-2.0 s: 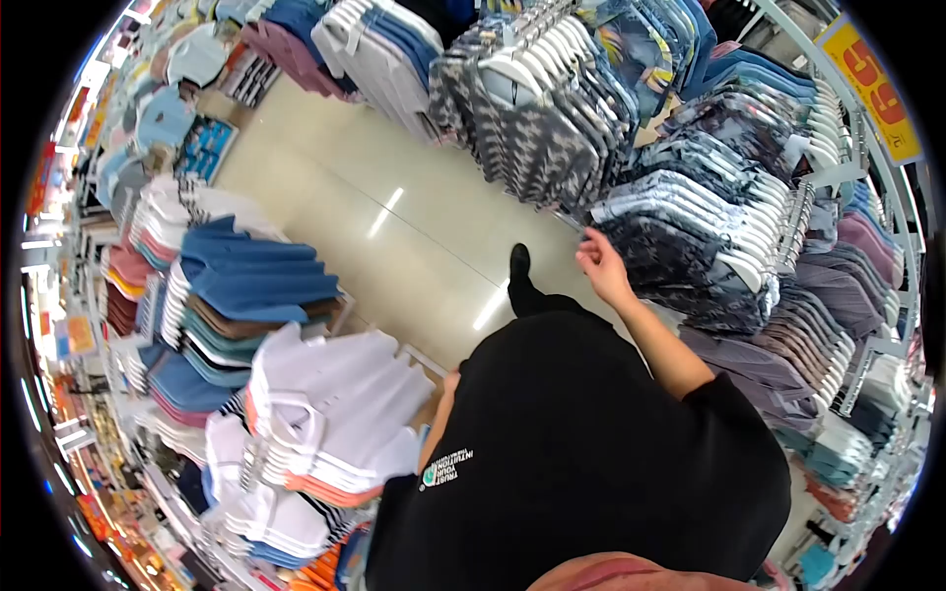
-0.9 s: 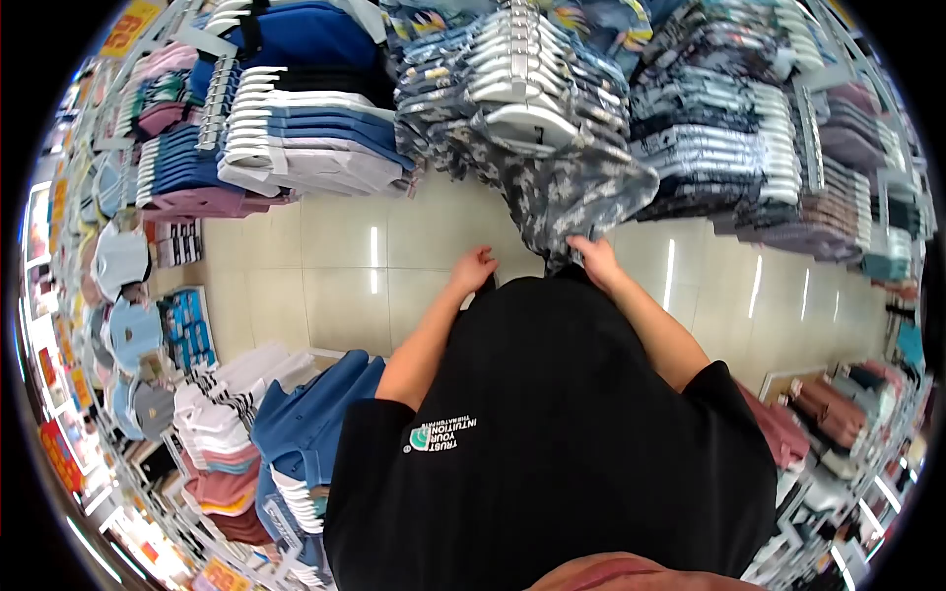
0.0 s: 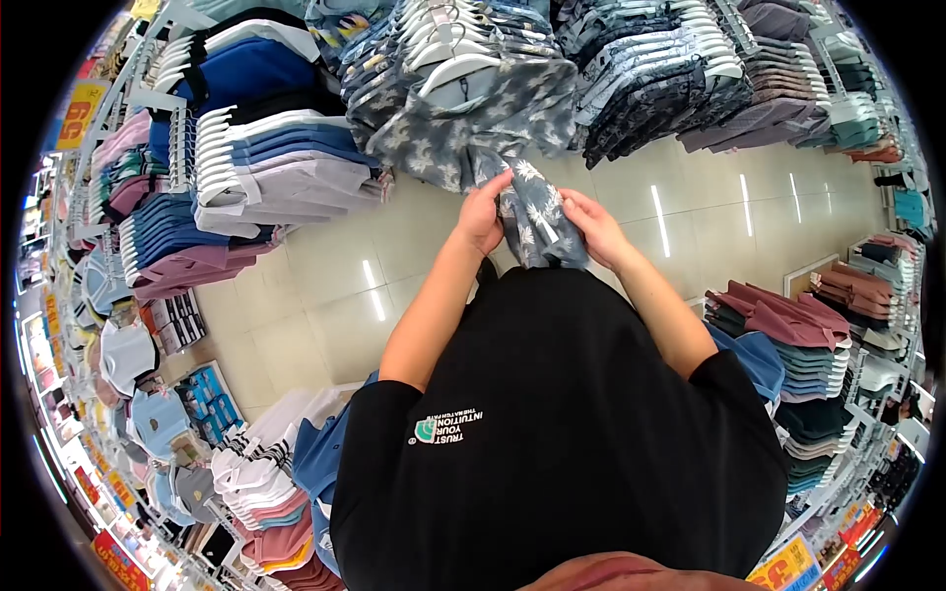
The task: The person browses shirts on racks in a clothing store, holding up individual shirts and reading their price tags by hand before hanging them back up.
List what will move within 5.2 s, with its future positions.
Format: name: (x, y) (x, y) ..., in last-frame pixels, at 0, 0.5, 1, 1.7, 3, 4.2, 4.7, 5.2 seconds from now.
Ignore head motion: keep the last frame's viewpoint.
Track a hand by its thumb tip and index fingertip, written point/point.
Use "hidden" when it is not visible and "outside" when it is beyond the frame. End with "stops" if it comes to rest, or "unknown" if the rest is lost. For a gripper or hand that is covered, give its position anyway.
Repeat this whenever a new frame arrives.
grey patterned T-shirt on white hanger: (480, 130) (514, 134) (522, 130) (505, 131) (509, 135) (514, 137) (515, 139) (518, 144)
white and red price tag: hidden hidden hidden (562, 207) (571, 223) (574, 232) (573, 236) (573, 242)
left hand: (506, 172)/(524, 173) (556, 173)/(557, 169) (540, 171)/(562, 172) (531, 182)/(537, 176) (543, 192)/(547, 194) (554, 197)/(556, 196) (553, 202)/(553, 200) (555, 206)/(555, 203)
right hand: (561, 203)/(546, 192) (567, 221)/(573, 180) (577, 212)/(577, 195) (595, 198)/(585, 183) (591, 198)/(559, 202) (605, 196)/(568, 200) (603, 199)/(567, 205) (579, 217)/(561, 207)

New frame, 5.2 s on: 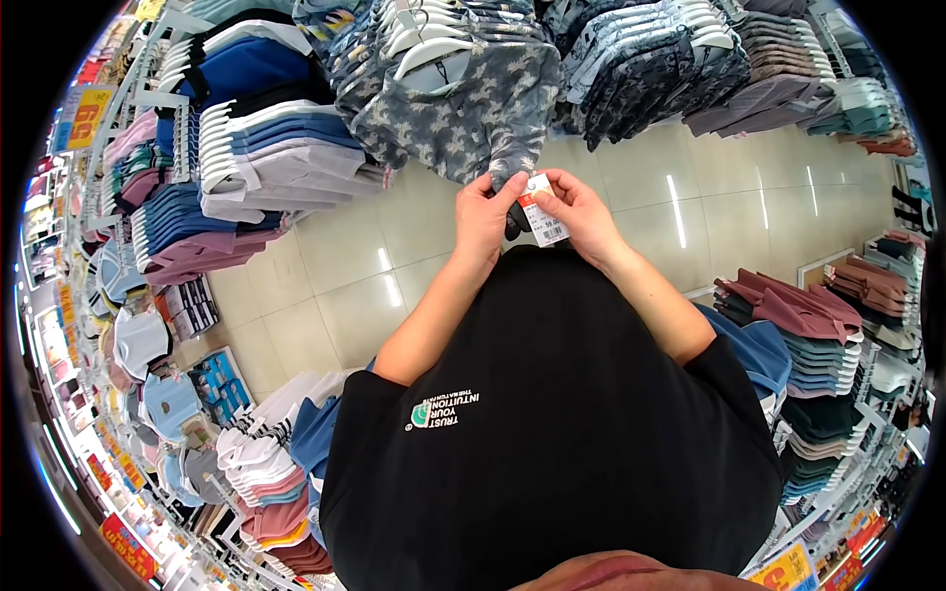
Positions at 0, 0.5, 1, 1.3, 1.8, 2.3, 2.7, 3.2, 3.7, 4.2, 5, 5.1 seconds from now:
grey patterned T-shirt on white hanger: (464, 112) (466, 114) (466, 115) (466, 115) (465, 112) (463, 112) (464, 113) (465, 111) (465, 111) (476, 116) (483, 104) (480, 102)
white and red price tag: (542, 211) (545, 216) (549, 213) (544, 215) (520, 211) (516, 209) (551, 172) (555, 171) (562, 181) (589, 179) (597, 165) (591, 171)
left hand: (521, 176)/(523, 173) (522, 180)/(524, 178) (512, 175)/(520, 176) (509, 176)/(519, 177) (496, 169)/(505, 176) (492, 164)/(503, 173) (497, 165)/(509, 166) (505, 168)/(512, 169) (537, 185)/(537, 186) (556, 198)/(557, 190) (468, 100)/(461, 88) (465, 87)/(458, 75)
right hand: (545, 185)/(530, 178) (546, 186)/(531, 185) (550, 182)/(536, 182) (548, 184)/(533, 185) (539, 192)/(520, 182) (536, 201)/(532, 172) (541, 193)/(536, 189) (553, 180)/(539, 175) (551, 183)/(544, 162) (578, 178)/(571, 164) (598, 167)/(592, 155) (591, 172)/(587, 160)

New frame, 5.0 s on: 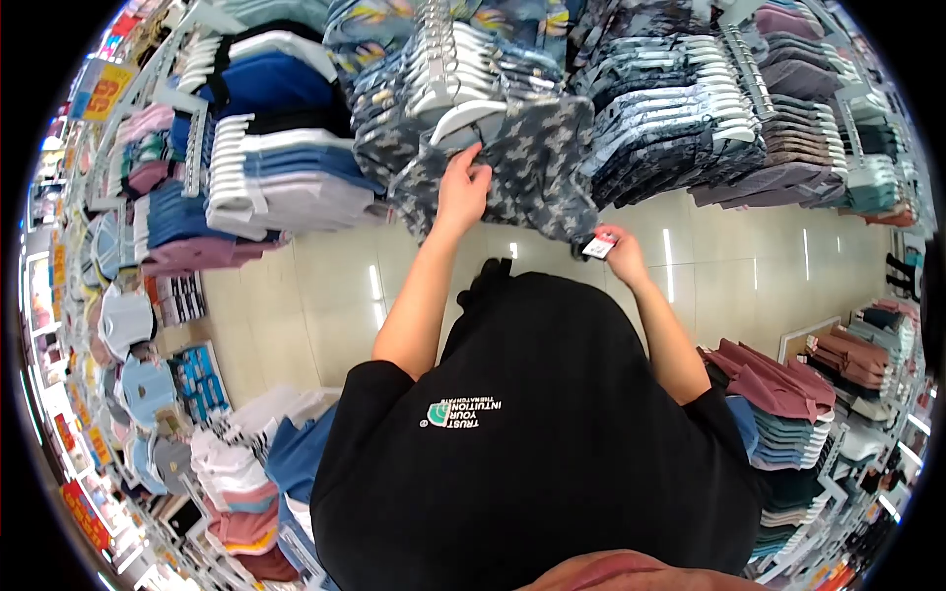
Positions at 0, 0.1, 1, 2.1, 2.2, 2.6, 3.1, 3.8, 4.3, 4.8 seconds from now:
grey patterned T-shirt on white hanger: (500, 174) (497, 172) (484, 162) (483, 146) (454, 155) stops
bunch of black and white hang tags: hidden hidden hidden hidden (487, 172) (484, 177) (490, 191) (497, 195) (494, 192) (490, 187)
left hand: (487, 171)/(480, 155) (486, 158)/(480, 142) (477, 162)/(469, 142) (471, 144)/(473, 145) (465, 142)/(471, 141) (457, 149)/(474, 142) (465, 187)/(486, 190) (482, 203)/(497, 209) (474, 197)/(485, 201) (480, 200)/(480, 192)
right hand: (600, 247)/(596, 235) (592, 250)/(590, 238) (576, 264)/(578, 247) (500, 184)/(498, 163) (485, 185)/(485, 162) (478, 185)/(478, 164) (499, 180)/(497, 168) (508, 200)/(513, 178) (545, 180)/(535, 170) (537, 183)/(527, 169)

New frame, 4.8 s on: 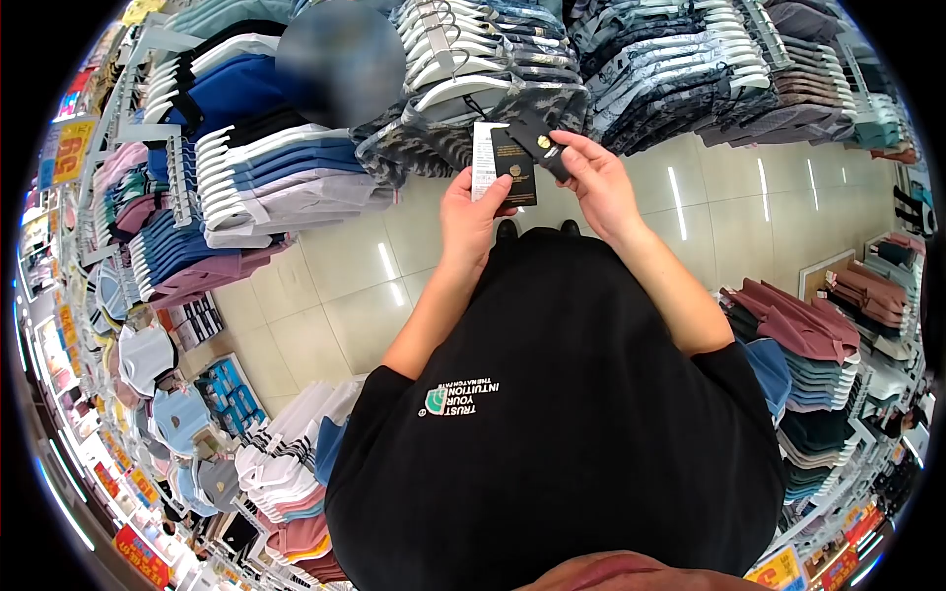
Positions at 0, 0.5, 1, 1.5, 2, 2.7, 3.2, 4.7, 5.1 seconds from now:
left hand: (506, 176)/(504, 167) (519, 176)/(518, 166) (488, 168)/(512, 161) (490, 166)/(514, 159) (496, 165)/(524, 156) (490, 172)/(511, 152) (500, 173)/(510, 148) (503, 163)/(481, 142) (496, 161)/(480, 140)
right hand: (566, 152)/(551, 137) (538, 187)/(536, 149) (546, 179)/(543, 147) (539, 189)/(542, 138) (556, 164)/(552, 138) (551, 170)/(549, 150) (546, 178)/(546, 151) (550, 169)/(536, 158) (543, 175)/(536, 166)

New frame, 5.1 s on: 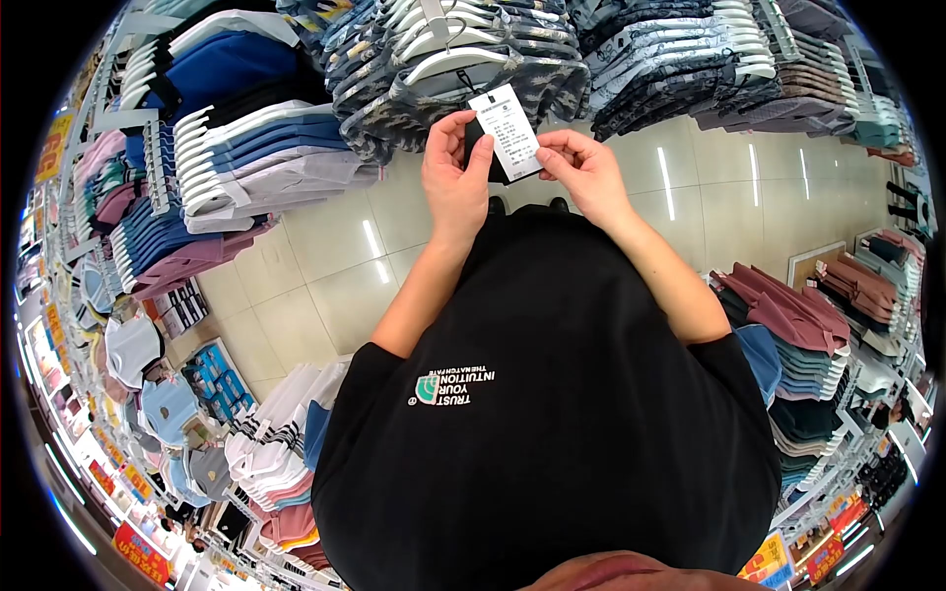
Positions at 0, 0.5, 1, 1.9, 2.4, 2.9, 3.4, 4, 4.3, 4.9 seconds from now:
bunch of black and white hang tags: (504, 133) (503, 136) (506, 133) (514, 140) (526, 135) stops
left hand: (491, 137)/(474, 115) (490, 137)/(478, 115) (477, 142)/(463, 110) (493, 154)/(503, 136) (506, 151)/(519, 134) (514, 152)/(526, 143) stops
right hand: (541, 153)/(533, 144) (533, 159)/(527, 143) (537, 160)/(533, 139) (541, 168)/(538, 143) (550, 163)/(548, 136) stops

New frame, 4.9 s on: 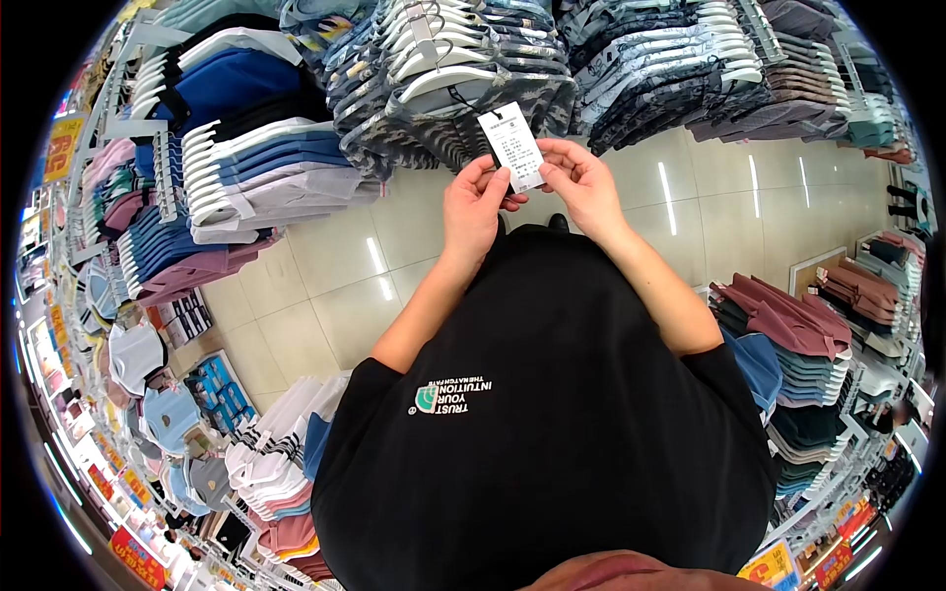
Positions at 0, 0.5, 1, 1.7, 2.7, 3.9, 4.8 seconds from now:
bunch of black and white hang tags: (511, 148) (512, 139) (507, 121) (500, 127) (498, 148) hidden hidden
left hand: (504, 169)/(511, 159) (505, 159)/(510, 150) (499, 139)/(505, 133) (495, 147)/(501, 139) (485, 162)/(497, 154) (400, 193)/(416, 187) (382, 187)/(381, 180)
right hand: (544, 167)/(535, 145) (543, 158)/(535, 137) (536, 140)/(528, 120) (531, 146)/(522, 126) (537, 144)/(521, 140) (465, 97)/(461, 86) (555, 116)/(548, 103)

